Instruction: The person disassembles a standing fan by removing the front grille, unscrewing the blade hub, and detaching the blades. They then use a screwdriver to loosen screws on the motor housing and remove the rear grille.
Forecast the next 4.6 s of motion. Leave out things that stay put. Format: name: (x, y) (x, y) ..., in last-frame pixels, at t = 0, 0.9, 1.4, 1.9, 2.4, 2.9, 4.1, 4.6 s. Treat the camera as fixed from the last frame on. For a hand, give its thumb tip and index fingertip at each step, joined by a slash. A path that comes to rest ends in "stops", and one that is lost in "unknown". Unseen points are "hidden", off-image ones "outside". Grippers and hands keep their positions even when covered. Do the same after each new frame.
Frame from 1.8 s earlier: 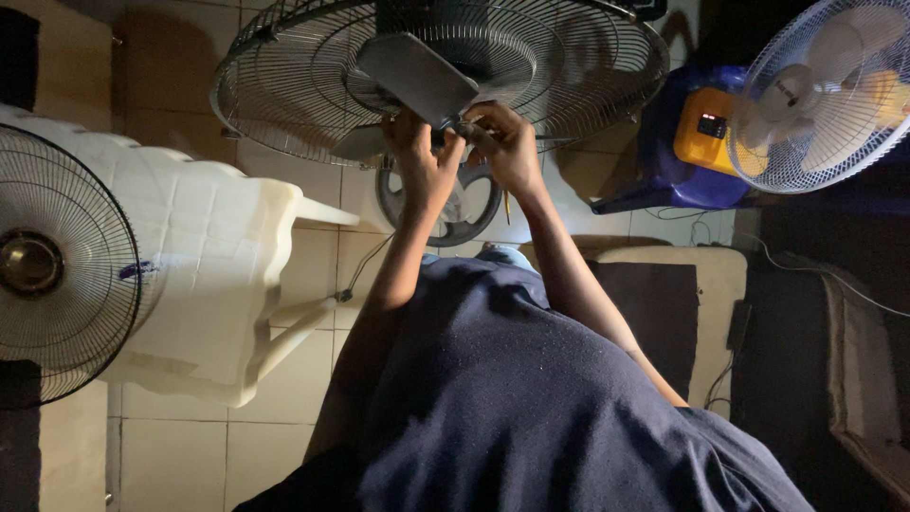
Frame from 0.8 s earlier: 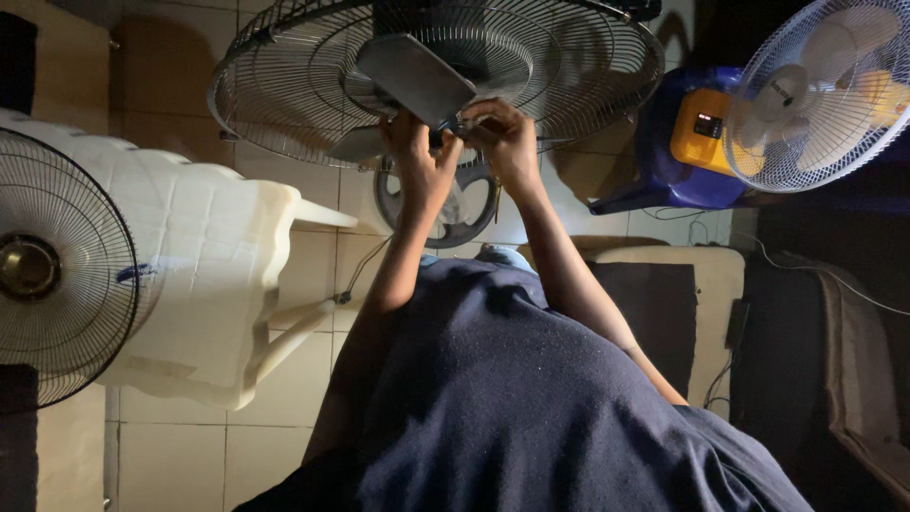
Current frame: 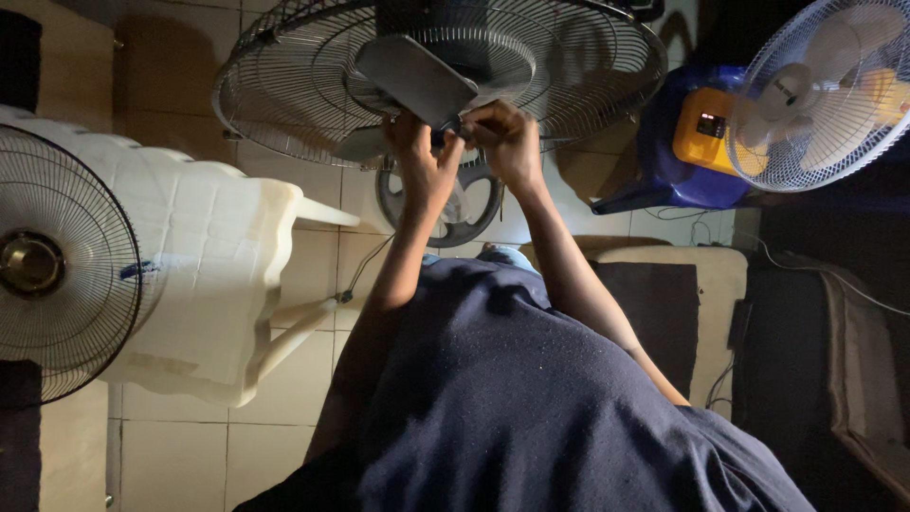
black three-blade fan propeller: (439, 122) (432, 123) (435, 130) (459, 127) (456, 125) (464, 130) (471, 150) (416, 259)
yellow screwdriver: (500, 205) (520, 197) (529, 194) hidden hidden hidden hidden hidden
left hand: (453, 133)/(437, 105) (433, 137)/(433, 134) (434, 151)/(434, 140) (450, 147)/(458, 139) (428, 142)/(431, 137) (441, 149)/(440, 125) (429, 149)/(445, 130) (394, 249)/(401, 235)
right hand: (468, 126)/(467, 121) (477, 120)/(463, 101) (479, 112)/(467, 102) (499, 112)/(475, 87) (471, 120)/(453, 94) (474, 117)/(449, 89) (499, 150)/(488, 141) (507, 125)/(454, 85)

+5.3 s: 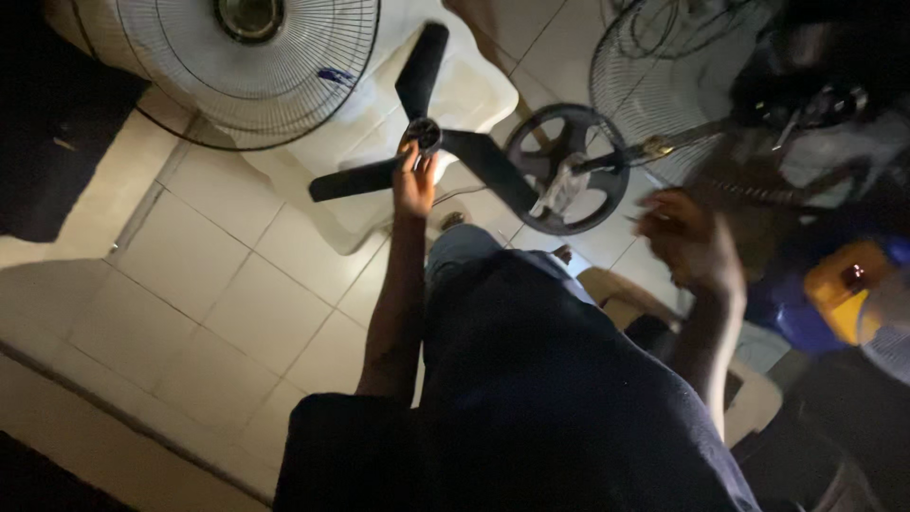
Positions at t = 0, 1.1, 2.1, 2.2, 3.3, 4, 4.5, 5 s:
black three-blade fan propeller: (422, 137) (428, 116) (427, 106) stops
black plastic locking ring: hidden hidden (800, 134) (789, 128) (769, 115) (762, 108) (755, 103) (749, 112)
left hand: (412, 150)/(413, 137) (420, 144)/(431, 145) (780, 156)/(751, 127) (790, 168)/(768, 109) (717, 128)/(716, 119) (722, 122)/(719, 124) (707, 120)/(712, 121) (727, 133)/(727, 128)
right hand: (652, 224)/(644, 211) (455, 118)/(455, 113) (817, 167)/(785, 166) (822, 146)/(791, 146) (801, 107)/(804, 131) (784, 106)/(798, 117) (778, 119)/(813, 90) (781, 139)/(776, 142)

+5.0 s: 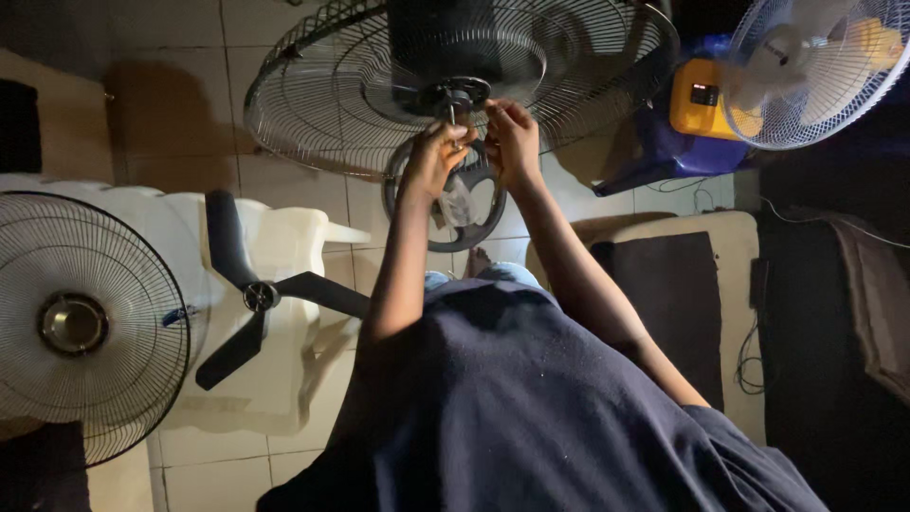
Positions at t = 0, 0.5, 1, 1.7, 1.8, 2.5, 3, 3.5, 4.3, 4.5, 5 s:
black plastic locking ring: (455, 105) (447, 98) (456, 98) (446, 103) (446, 101) (441, 100) (445, 103) (444, 98) (443, 106) (439, 104) (430, 106)
left hand: (456, 132)/(458, 122) (457, 126)/(426, 105) (460, 129)/(442, 113) (435, 127)/(449, 115) (434, 127)/(447, 117) (440, 128)/(439, 119) (453, 128)/(429, 113) (441, 128)/(445, 111) (443, 129)/(426, 120) (443, 129)/(425, 118) (435, 132)/(441, 122)
right hand: (490, 106)/(489, 109) (470, 100)/(465, 105) (473, 103)/(476, 110) (442, 109)/(452, 107) (439, 111)/(448, 109) (450, 119)/(442, 88) (479, 106)/(469, 105) (455, 119)/(454, 98) (470, 122)/(464, 103) (473, 113)/(466, 111) (448, 125)/(442, 99)

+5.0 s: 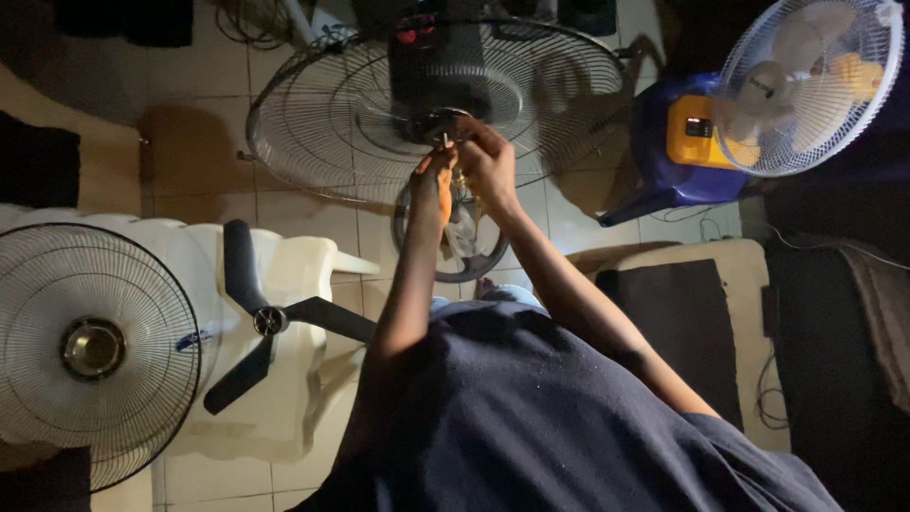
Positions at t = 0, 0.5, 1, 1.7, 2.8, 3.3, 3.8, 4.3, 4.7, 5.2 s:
black plastic locking ring: (445, 129) (456, 132) (455, 132) (455, 122) (461, 135) (468, 129) (461, 127) stops
left hand: (449, 154)/(454, 145) (463, 151)/(436, 142) (454, 152)/(453, 145) (447, 148)/(429, 134) (466, 157)/(473, 151) (471, 151)/(467, 146) (465, 154)/(444, 144) stops
right hand: (463, 145)/(457, 121) (488, 144)/(484, 139) (473, 153)/(473, 130) (446, 157)/(442, 127) (467, 168)/(457, 129) (492, 157)/(490, 128) (486, 157)/(468, 141) (494, 154)/(482, 132) (486, 159)/(477, 136) (499, 146)/(497, 127)

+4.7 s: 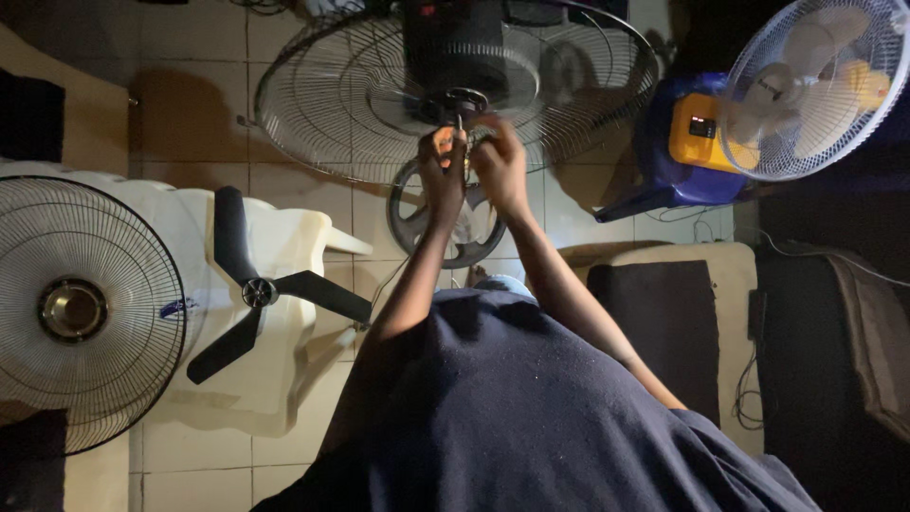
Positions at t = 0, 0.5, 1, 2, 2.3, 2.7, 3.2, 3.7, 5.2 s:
black plastic locking ring: (459, 110) (458, 108) (457, 108) (459, 111) (459, 108) (456, 108) (453, 124) (410, 189) (224, 393)
yellow screwdriver: (492, 216) (488, 212) (489, 214) (489, 217) (485, 213) (492, 219) (495, 222) (463, 171) (449, 170)
left hand: (463, 135)/(443, 121) (464, 133)/(446, 124) (466, 134)/(437, 116) (466, 133)/(442, 112) (466, 133)/(434, 114) (467, 133)/(439, 120) (464, 140)/(446, 123) (440, 177)/(420, 155) (438, 140)/(447, 130)
right hand: (482, 147)/(476, 123) (497, 135)/(497, 115) (497, 139)/(499, 119) (486, 141)/(481, 118) (493, 137)/(493, 114) (482, 148)/(481, 116) (483, 150)/(483, 144) (475, 187)/(469, 179) (477, 181)/(464, 164)

